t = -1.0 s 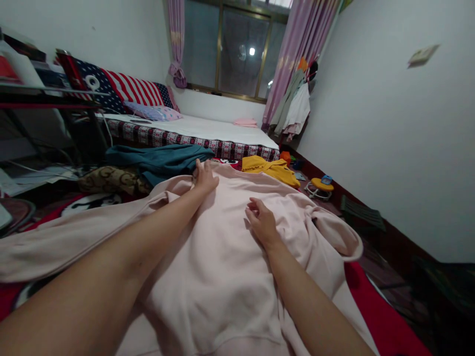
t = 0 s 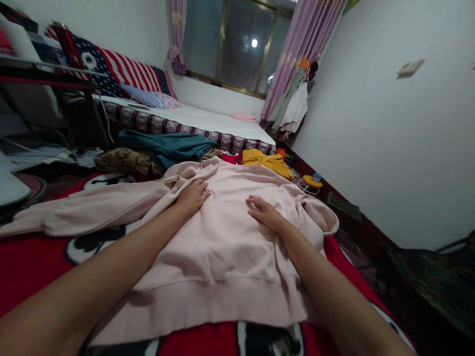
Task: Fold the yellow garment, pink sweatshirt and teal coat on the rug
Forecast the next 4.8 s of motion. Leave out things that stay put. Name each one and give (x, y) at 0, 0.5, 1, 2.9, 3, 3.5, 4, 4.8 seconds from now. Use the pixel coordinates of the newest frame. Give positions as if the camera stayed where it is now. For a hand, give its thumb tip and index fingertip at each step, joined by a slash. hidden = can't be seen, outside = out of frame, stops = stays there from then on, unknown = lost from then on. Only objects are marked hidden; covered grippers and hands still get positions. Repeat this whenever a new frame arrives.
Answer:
pink sweatshirt: (223, 232) (234, 233) (239, 234) (232, 228) (233, 233) (250, 226) (256, 241) (260, 233)
right hand: (250, 211)/(247, 203) (303, 237)/(310, 226) (316, 230)/(312, 230) (242, 219)/(236, 216) (242, 219)/(237, 214) (227, 265)/(223, 247) (301, 296)/(283, 294) (265, 194)/(263, 186)

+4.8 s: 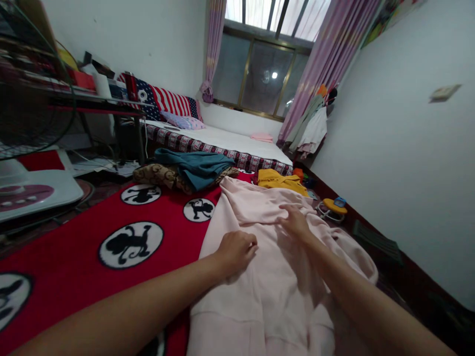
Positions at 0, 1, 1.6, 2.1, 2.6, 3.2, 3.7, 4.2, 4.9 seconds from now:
pink sweatshirt: (273, 257) (274, 247) (276, 247) (275, 250) (264, 244) (257, 242) (251, 240) (272, 251) (271, 259)
left hand: (259, 247)/(257, 248) (260, 243)/(262, 243) (258, 248)/(261, 250) (257, 234)/(259, 235) (232, 219)/(233, 208) (233, 219)/(235, 208) (225, 209)/(228, 203) (223, 208)/(226, 203) (241, 221)/(251, 223)
right hand: (280, 216)/(279, 207) (284, 178)/(286, 178) (281, 193)/(283, 192) (298, 194)/(296, 190) (254, 189)/(258, 190) (249, 186)/(251, 185) (240, 186)/(236, 177) (289, 206)/(284, 195) (283, 206)/(278, 205)

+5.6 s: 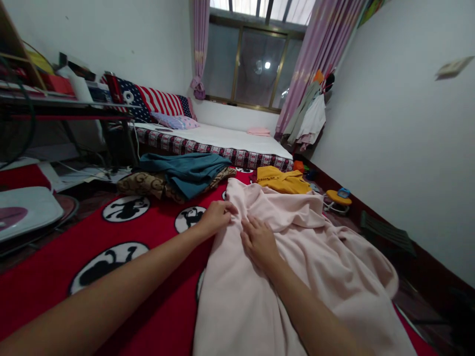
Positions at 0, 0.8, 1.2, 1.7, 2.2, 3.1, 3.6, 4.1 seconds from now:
pink sweatshirt: (286, 255) (291, 252) (288, 255) (288, 250) (292, 256) (285, 258) (271, 267) (282, 265)
left hand: (229, 215)/(239, 214) (233, 180)/(231, 180) (227, 191)/(222, 194) (226, 199)/(228, 189) (235, 222)/(238, 205) (244, 213)/(248, 206) (245, 218)/(243, 206) (245, 218)/(243, 206)
right hand: (243, 234)/(240, 223) (246, 228)/(245, 216) (242, 232)/(239, 225) (229, 251)/(223, 235) (244, 231)/(241, 239) (224, 257)/(211, 252) (267, 220)/(261, 214) (317, 209)/(313, 206)

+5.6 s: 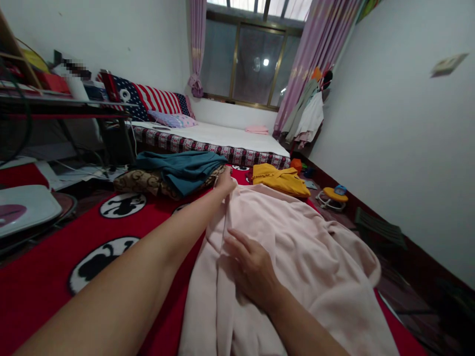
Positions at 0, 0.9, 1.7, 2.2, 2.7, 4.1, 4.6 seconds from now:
pink sweatshirt: (282, 257) (281, 255) (250, 247) (246, 250) (274, 275) stops
left hand: (236, 185)/(233, 168) (211, 235)/(203, 240) (210, 247)/(207, 251) (203, 233)/(209, 224) (214, 262)/(231, 264) (202, 292)/(206, 280) outside
right hand: (232, 256)/(224, 237) (245, 238)/(241, 238) (221, 185)/(228, 180) unknown

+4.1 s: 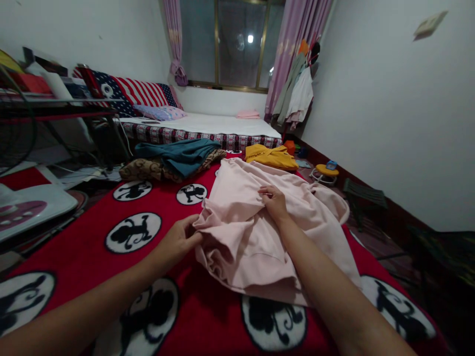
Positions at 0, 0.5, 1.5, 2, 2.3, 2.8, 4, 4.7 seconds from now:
pink sweatshirt: (267, 225) (265, 224) (265, 224) (264, 225) (263, 226) (264, 227) (263, 213) (248, 230)
left hand: (210, 234)/(212, 229) (231, 284)/(225, 284) unknown
right hand: (264, 195)/(258, 193) (257, 199)/(252, 198) (251, 199)/(247, 198) (251, 200)/(247, 198) (251, 200)/(247, 198) (251, 200)/(247, 198) (224, 258)/(212, 248) (222, 222)/(220, 221)

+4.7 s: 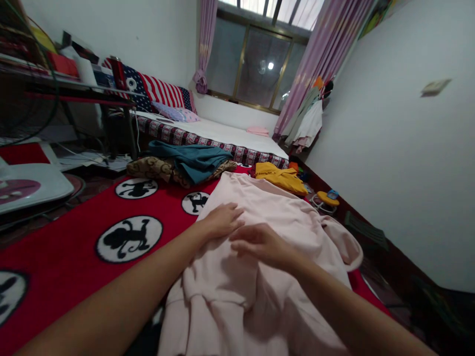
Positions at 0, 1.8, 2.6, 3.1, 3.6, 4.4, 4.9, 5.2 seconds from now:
pink sweatshirt: (256, 257) (268, 254) (259, 263) (256, 261) (243, 253) (243, 260) (242, 262) (241, 234)
left hand: (242, 219)/(244, 209) (248, 227)/(252, 226) (240, 223)/(249, 214) (237, 220)/(247, 218) (227, 156)/(234, 151) (259, 240)/(257, 238) (266, 251)/(273, 252) (271, 257)/(276, 263)
right hand: (234, 246)/(229, 243) (373, 178)/(367, 165) (332, 297)/(335, 274) (364, 314)/(362, 312) (294, 282)/(283, 264) (275, 266)/(276, 254) (302, 278)/(298, 279) (282, 213)/(279, 203)

